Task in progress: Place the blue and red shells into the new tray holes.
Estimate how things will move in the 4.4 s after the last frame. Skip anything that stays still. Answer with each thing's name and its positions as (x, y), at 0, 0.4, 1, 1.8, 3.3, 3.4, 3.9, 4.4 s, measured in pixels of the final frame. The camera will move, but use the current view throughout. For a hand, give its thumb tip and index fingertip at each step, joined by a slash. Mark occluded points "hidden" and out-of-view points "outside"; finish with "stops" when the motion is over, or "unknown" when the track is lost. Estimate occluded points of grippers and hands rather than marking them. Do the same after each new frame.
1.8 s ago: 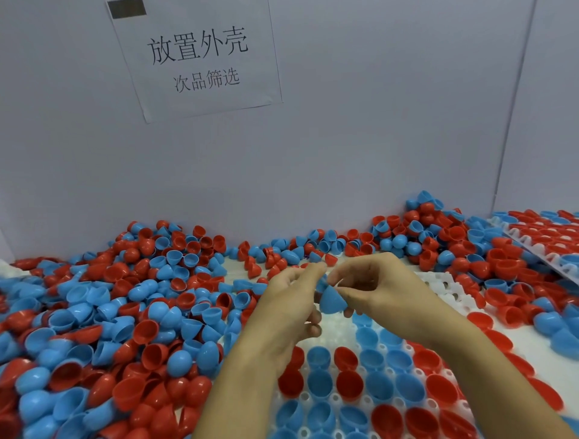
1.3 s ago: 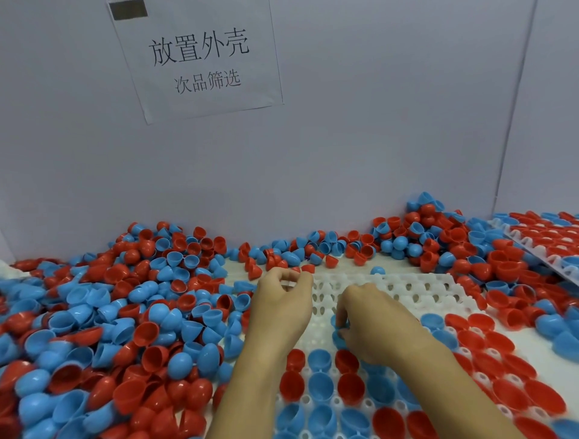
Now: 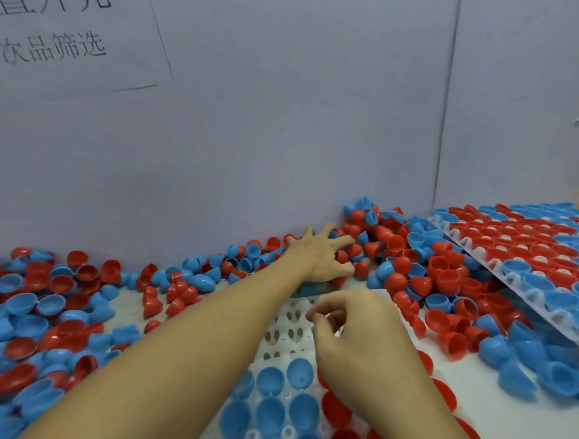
handful of red and blue shells: hidden hidden hidden hidden (134, 273) (98, 319) (62, 341) (61, 351)
left hand: (351, 267)/(353, 242) (355, 253)/(345, 219) (316, 276)/(313, 263) (284, 260)/(263, 243) (119, 254)/(138, 230) (73, 304)/(95, 264) (20, 337)/(75, 286) (14, 342)/(93, 292)
right hand: (313, 308)/(304, 311) (303, 306)/(292, 322) (322, 294)/(311, 314) (309, 301)/(299, 321) (254, 315)/(236, 318) (230, 323)/(211, 323) (131, 339)/(90, 387) (131, 345)/(100, 353)

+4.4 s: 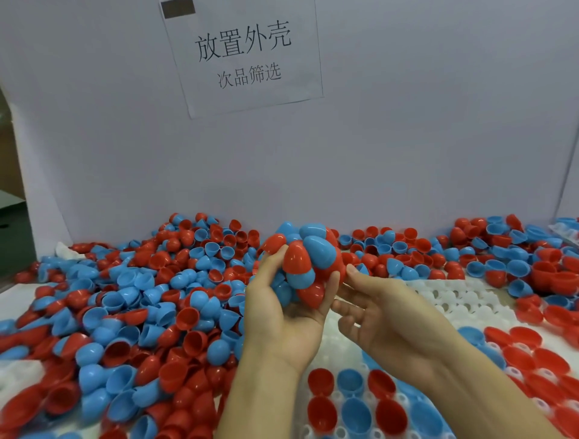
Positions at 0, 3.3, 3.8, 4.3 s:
handful of red and blue shells: (303, 262) hidden hidden (274, 281)
red shell: hidden (343, 294) (349, 350) (333, 306)
right hand: (339, 267)/(321, 269) (338, 285)/(336, 285) (345, 329)/(345, 335) (337, 297)/(328, 301)

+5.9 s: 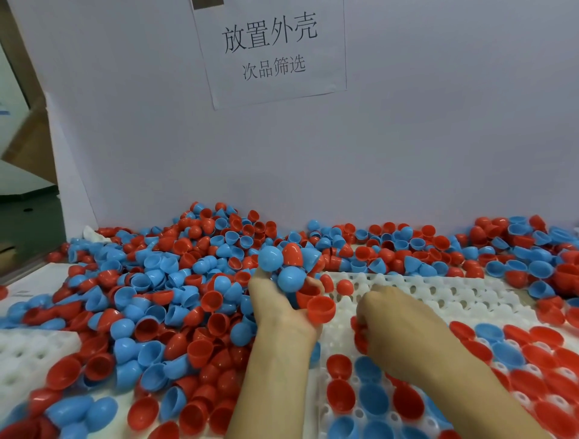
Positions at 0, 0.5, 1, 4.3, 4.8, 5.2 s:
handful of red and blue shells: hidden hidden (303, 272) (287, 270) (297, 272) (305, 274)
red shell: hidden hidden (336, 321) (338, 342) stops
blue shell: hidden hidden hidden (271, 269) (290, 269) (307, 270)
right hand: (367, 325)/(359, 325) (359, 294)/(347, 298) (332, 310)/(318, 299) (336, 288)/(316, 278) (313, 290)/(311, 285) (319, 284)/(307, 286)

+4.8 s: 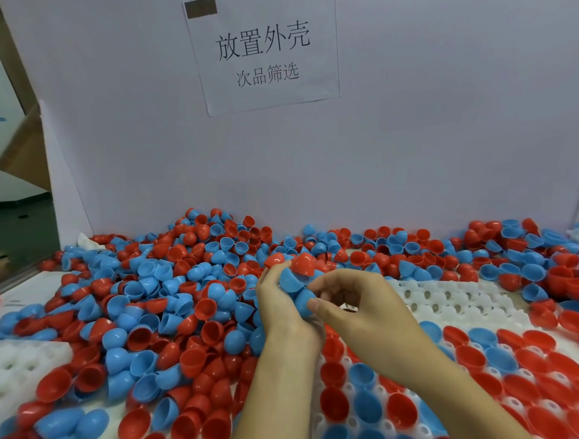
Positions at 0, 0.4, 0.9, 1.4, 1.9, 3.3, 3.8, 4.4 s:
handful of red and blue shells: (291, 279) (299, 281) (309, 284) (320, 279) (320, 278) (323, 282) stops
blue shell: (282, 277) (298, 278) (321, 279) (497, 275) (514, 313) (525, 320) stops
red shell: hidden hidden hidden (327, 263) (326, 264) (331, 270) (353, 257) (361, 279)
right hand: (306, 297)/(304, 292) (312, 291)/(300, 294) (330, 289)/(311, 277) (501, 272)/(488, 270) (519, 312)/(499, 308) (331, 294)/(330, 268) (350, 245)/(346, 247) (356, 275)/(354, 280)

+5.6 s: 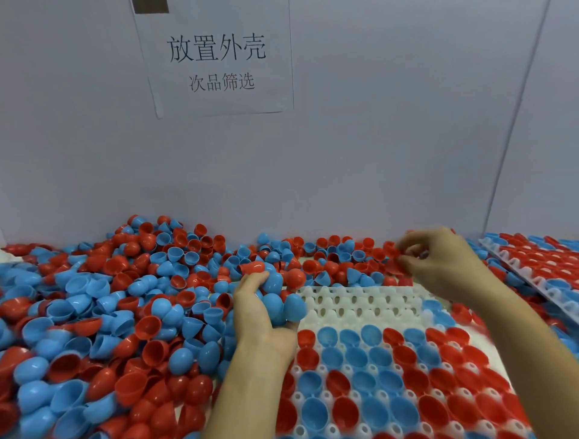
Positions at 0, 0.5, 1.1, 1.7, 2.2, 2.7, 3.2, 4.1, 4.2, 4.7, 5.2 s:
handful of red and blue shells: (278, 291) (277, 291) (272, 292) (274, 292) (280, 294) (281, 292) (282, 292) (293, 292) (294, 293) (294, 293) (287, 290)
red shell: (404, 263) (420, 313) (425, 320) (425, 320) (425, 320) hidden hidden hidden hidden hidden hidden
blue shell: (295, 308) (295, 305) (289, 302) (297, 287) (305, 291) (366, 260) (403, 309) hidden hidden hidden hidden
left hand: (275, 267)/(268, 259) (273, 266)/(269, 260) (270, 266)/(270, 264) (277, 274)/(276, 269) (288, 278)/(284, 270) (286, 276)/(282, 269) (284, 275)/(279, 266) (297, 276)/(297, 270) (299, 277)/(299, 270) (296, 276)/(297, 270) (291, 278)/(291, 273)
right hand: (395, 257)/(386, 250) (432, 310)/(408, 306) (283, 316)/(277, 290) (300, 277)/(296, 298) (306, 280)/(293, 254) (373, 255)/(366, 250) (408, 307)/(392, 301) (367, 319)/(365, 326) (366, 355)/(365, 356) (327, 296)/(326, 268) (326, 276)/(329, 260)

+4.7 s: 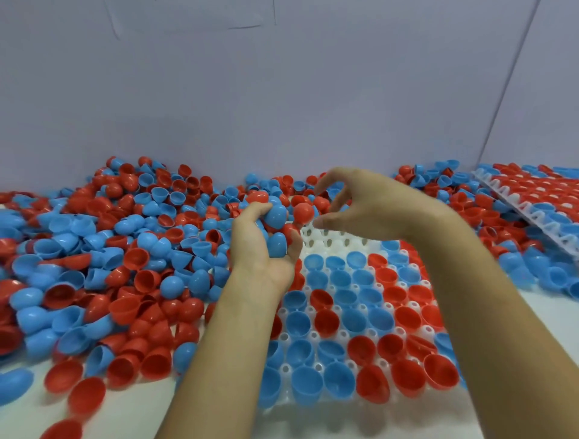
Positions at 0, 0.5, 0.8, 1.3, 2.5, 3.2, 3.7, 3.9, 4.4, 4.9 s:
handful of red and blue shells: (279, 222) (272, 219) (257, 224) (250, 212) (253, 209) (280, 205) (293, 202) (290, 205) (281, 198) (280, 189)
red shell: hidden (321, 189) (281, 217) (284, 227) (366, 246) hidden hidden hidden hidden hidden
red shell: hidden hidden hidden hidden hidden (290, 193) (324, 184) (317, 181) (309, 200) (321, 193)
left hand: (280, 204)/(282, 201) (275, 207)/(276, 203) (261, 212)/(255, 205) (260, 206)/(243, 190) (262, 203)/(248, 187) (296, 201)/(290, 180) (300, 188)/(297, 176) (304, 193)/(298, 180) (304, 189)/(288, 173) (311, 197)/(290, 166)
right hand: (310, 221)/(310, 195) (310, 204)/(313, 187) (295, 215)/(281, 217) (286, 212)/(274, 215) (371, 238)/(364, 239) (286, 197)/(284, 182) (328, 174)/(316, 174) (325, 179)/(310, 171) (314, 192)/(303, 195) (317, 184)/(305, 193)

